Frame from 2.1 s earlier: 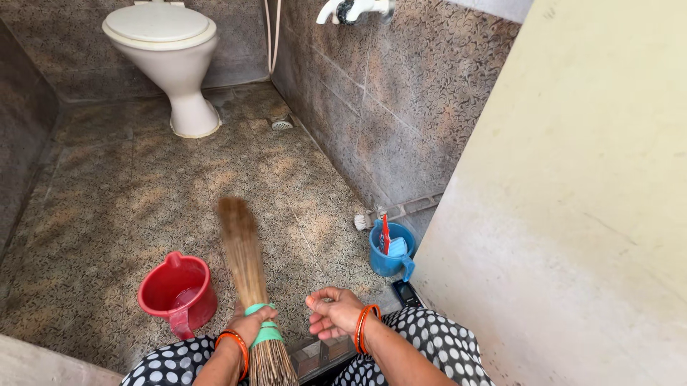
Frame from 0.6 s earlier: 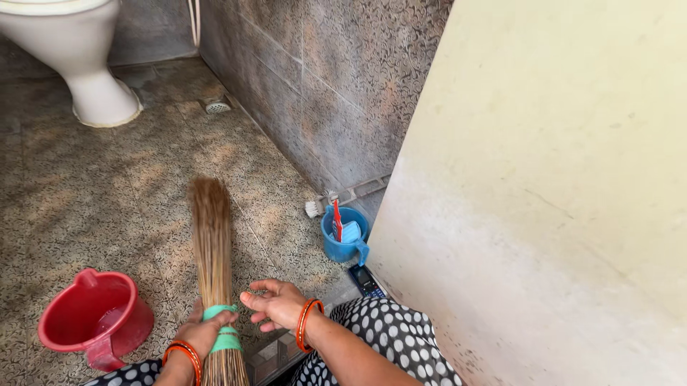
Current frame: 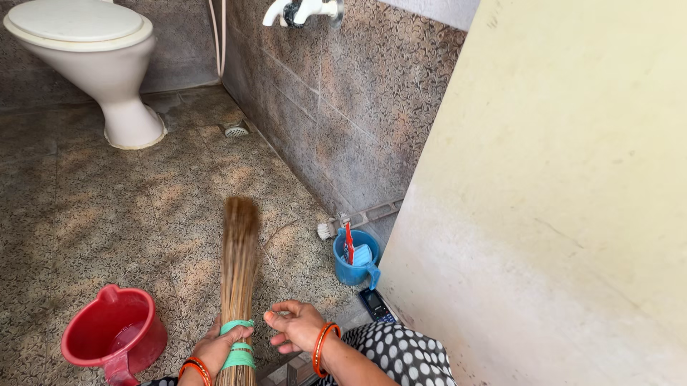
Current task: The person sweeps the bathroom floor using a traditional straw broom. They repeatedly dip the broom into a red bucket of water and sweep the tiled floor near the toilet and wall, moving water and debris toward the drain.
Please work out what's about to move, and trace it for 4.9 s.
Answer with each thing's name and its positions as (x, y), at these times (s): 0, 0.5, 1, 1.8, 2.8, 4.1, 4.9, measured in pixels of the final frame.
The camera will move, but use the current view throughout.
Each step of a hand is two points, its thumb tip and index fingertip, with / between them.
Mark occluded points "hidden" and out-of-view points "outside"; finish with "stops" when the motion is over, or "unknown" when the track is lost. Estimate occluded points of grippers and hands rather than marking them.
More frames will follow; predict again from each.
straw broom with green band: (237, 300) (273, 296) (269, 295) (271, 298) (252, 300) (221, 303) (262, 278)
left hand: (249, 329)/(224, 315) (272, 332)/(258, 310) (272, 332)/(250, 309) (271, 337)/(254, 312) (262, 331)/(234, 316) (245, 315)/(232, 310) (230, 336)/(223, 314)
right hand: (267, 315)/(274, 311) (274, 311)/(278, 309) (277, 312)/(281, 311) (276, 315)/(282, 312) (270, 317)/(274, 315) (249, 321)/(259, 331) (248, 342)/(260, 320)

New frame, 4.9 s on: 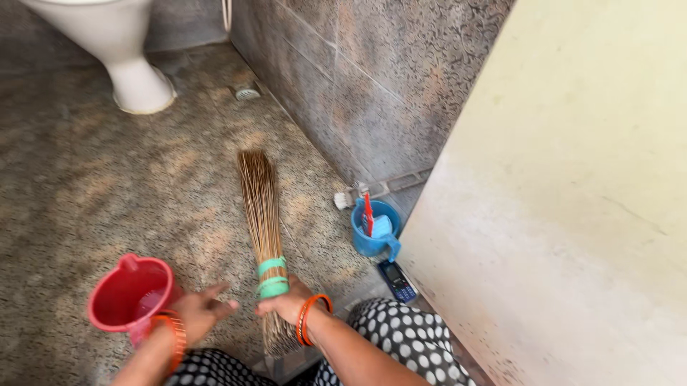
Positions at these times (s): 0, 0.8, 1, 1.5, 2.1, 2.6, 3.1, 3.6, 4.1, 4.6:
straw broom with green band: (267, 247) (258, 248) (245, 259) (267, 241) (222, 271) (254, 247) (223, 266) (220, 272) (231, 262) (249, 256)
left hand: (236, 304)/(229, 281) (246, 304)/(235, 278) (247, 303)/(239, 277) (240, 304)/(231, 276) (258, 301)/(277, 273) (259, 299)/(269, 272) stops
right hand: (255, 311)/(267, 288) (259, 319)/(279, 285) (254, 333)/(272, 291) (261, 304)/(279, 279) (248, 340)/(262, 300) (261, 320)/(279, 286) (256, 334)/(267, 298) (256, 346)/(270, 299) (257, 342)/(285, 287) (259, 326)/(283, 296)

